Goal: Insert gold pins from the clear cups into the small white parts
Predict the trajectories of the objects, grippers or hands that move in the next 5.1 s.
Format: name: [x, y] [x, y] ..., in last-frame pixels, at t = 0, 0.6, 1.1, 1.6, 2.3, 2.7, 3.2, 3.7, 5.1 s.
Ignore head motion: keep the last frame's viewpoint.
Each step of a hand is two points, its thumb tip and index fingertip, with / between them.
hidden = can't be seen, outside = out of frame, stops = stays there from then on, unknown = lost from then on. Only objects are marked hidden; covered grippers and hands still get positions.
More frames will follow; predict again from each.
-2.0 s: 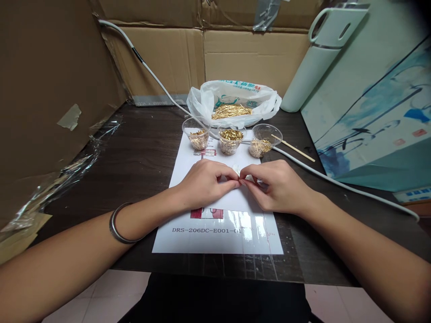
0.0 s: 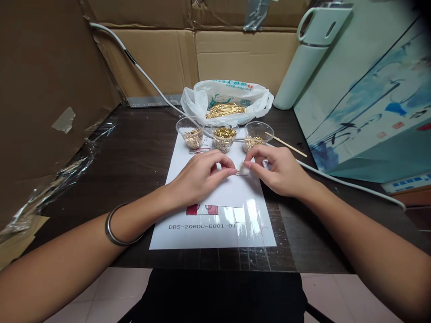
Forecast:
small white plastic part: [244, 166] [237, 173] [240, 169] [234, 174] stops
left hand: [236, 170]/[235, 171] [234, 175]/[234, 174] [233, 175]/[236, 174] [232, 181]/[235, 182] [232, 181]/[235, 182] [234, 181]/[236, 182] [232, 179]/[234, 183] [232, 180]/[232, 184] [232, 181]/[235, 182]
right hand: [248, 166]/[247, 167] [238, 180]/[239, 178] [244, 169]/[244, 170] [238, 178]/[237, 179] [238, 179]/[237, 179] [239, 179]/[240, 176] [241, 164]/[240, 163] [238, 170]/[253, 182] [238, 178]/[245, 185]

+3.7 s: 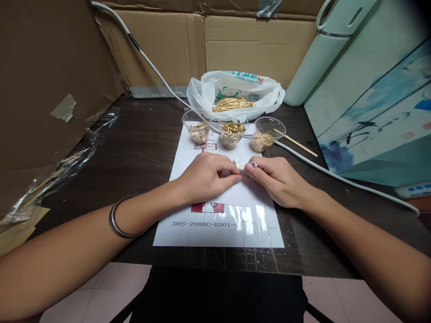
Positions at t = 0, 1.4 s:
right hand: [247, 168]/[262, 180] [246, 176]/[252, 183]

